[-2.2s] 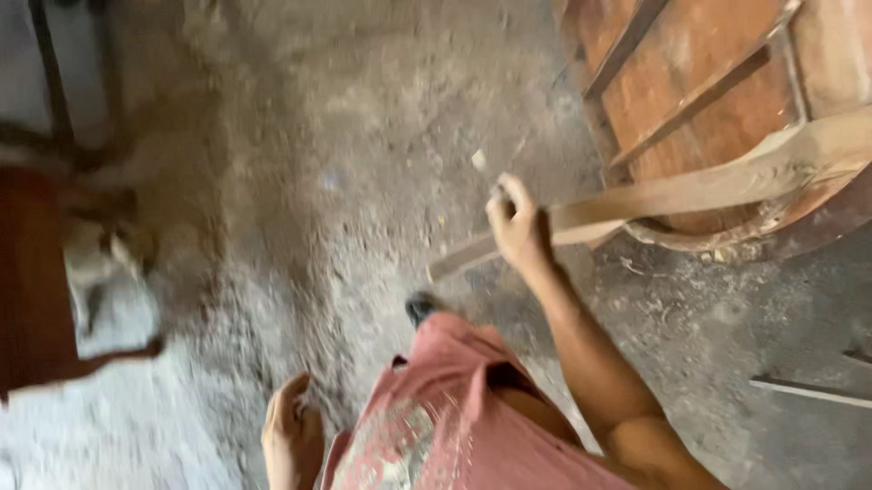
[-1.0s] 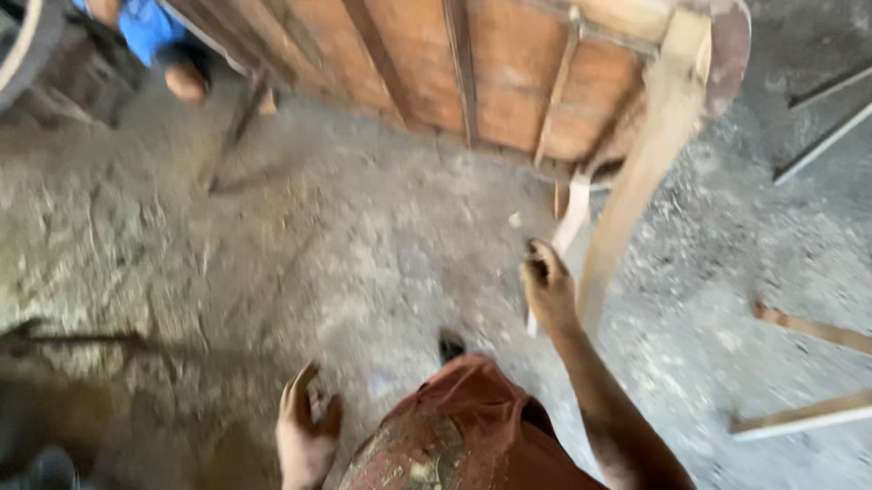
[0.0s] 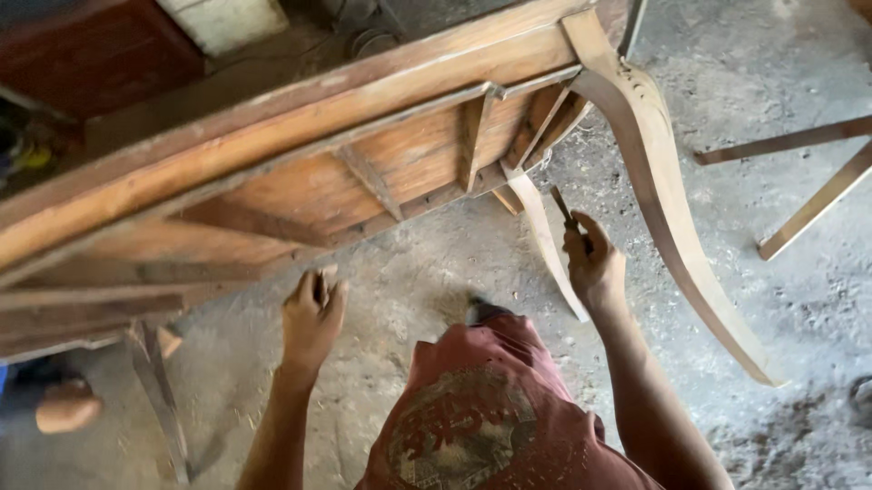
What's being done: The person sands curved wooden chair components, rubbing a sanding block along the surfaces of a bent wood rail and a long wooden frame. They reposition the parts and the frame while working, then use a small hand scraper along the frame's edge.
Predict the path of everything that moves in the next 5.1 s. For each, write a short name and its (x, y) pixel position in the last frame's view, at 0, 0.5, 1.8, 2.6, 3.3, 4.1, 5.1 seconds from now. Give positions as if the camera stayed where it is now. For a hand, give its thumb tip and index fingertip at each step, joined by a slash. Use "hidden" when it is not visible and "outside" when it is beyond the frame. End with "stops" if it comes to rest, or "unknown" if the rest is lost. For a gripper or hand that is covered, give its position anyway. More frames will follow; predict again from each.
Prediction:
small hand scraper with dark handle: (570, 219) (566, 54) (624, 70) (603, 44) (583, 17) (566, 20) (592, 60)
left hand: (340, 285)/(330, 276) (345, 41)/(332, 44) (372, 55)/(355, 66) (371, 55)/(357, 69) (371, 49)/(359, 71) (367, 56)/(356, 82) (368, 62)/(353, 83)
right hand: (569, 221)/(573, 202) (561, 74)/(564, 67) (615, 77)/(611, 70) (613, 38)/(618, 36) outside outside/(599, 9) (610, 67)/(610, 58)

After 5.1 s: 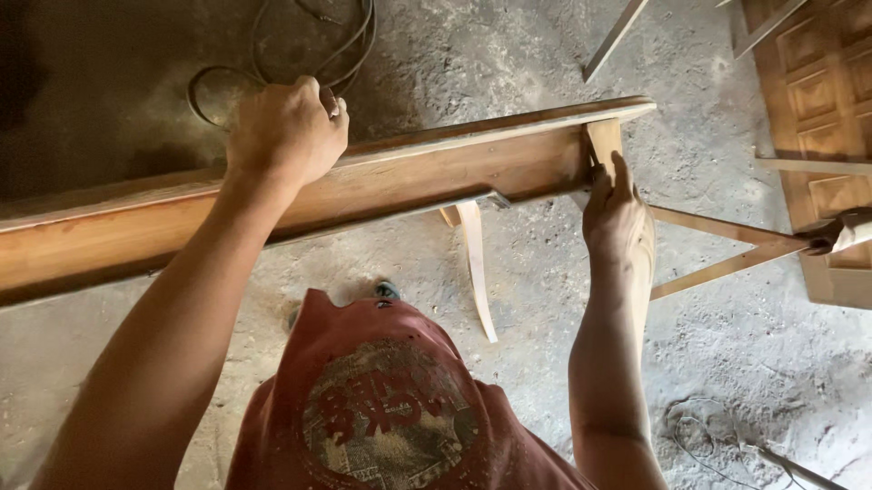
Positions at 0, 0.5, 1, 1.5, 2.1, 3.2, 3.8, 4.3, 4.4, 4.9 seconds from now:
small hand scraper with dark handle: (594, 157) (589, 156) (594, 165) (593, 161) (501, 175) (600, 185) (459, 178) (361, 199) (462, 194) (584, 158)
left hand: (338, 103)/(310, 121) (342, 100)/(311, 111) (341, 101)/(315, 121) (344, 98)/(318, 112) (346, 95)/(322, 121) (357, 94)/(327, 102) stops
right hand: (611, 176)/(611, 160) (590, 172)/(595, 155) (589, 175)/(598, 159) (590, 172)/(597, 153) (540, 187)/(542, 174) (593, 179)/(597, 174) (481, 188)/(480, 178) (416, 213)/(408, 194) (456, 202)/(449, 188) (559, 174)/(555, 181)

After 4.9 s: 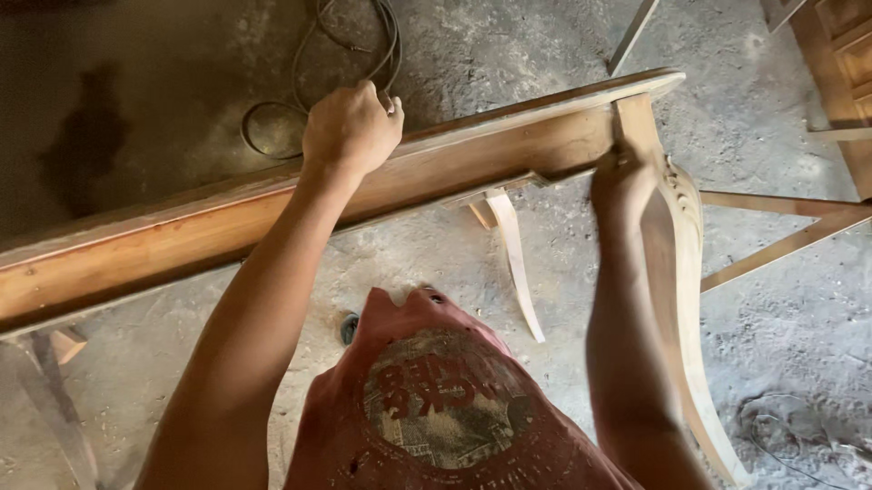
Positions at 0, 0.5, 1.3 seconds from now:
small hand scraper with dark handle: (617, 137) (534, 170) (382, 85)
left hand: (398, 98)/(372, 110) (383, 97)/(354, 79) (354, 245)/(352, 219)
right hand: (594, 156)/(590, 164) (517, 175)/(517, 157) (392, 99)/(387, 90)

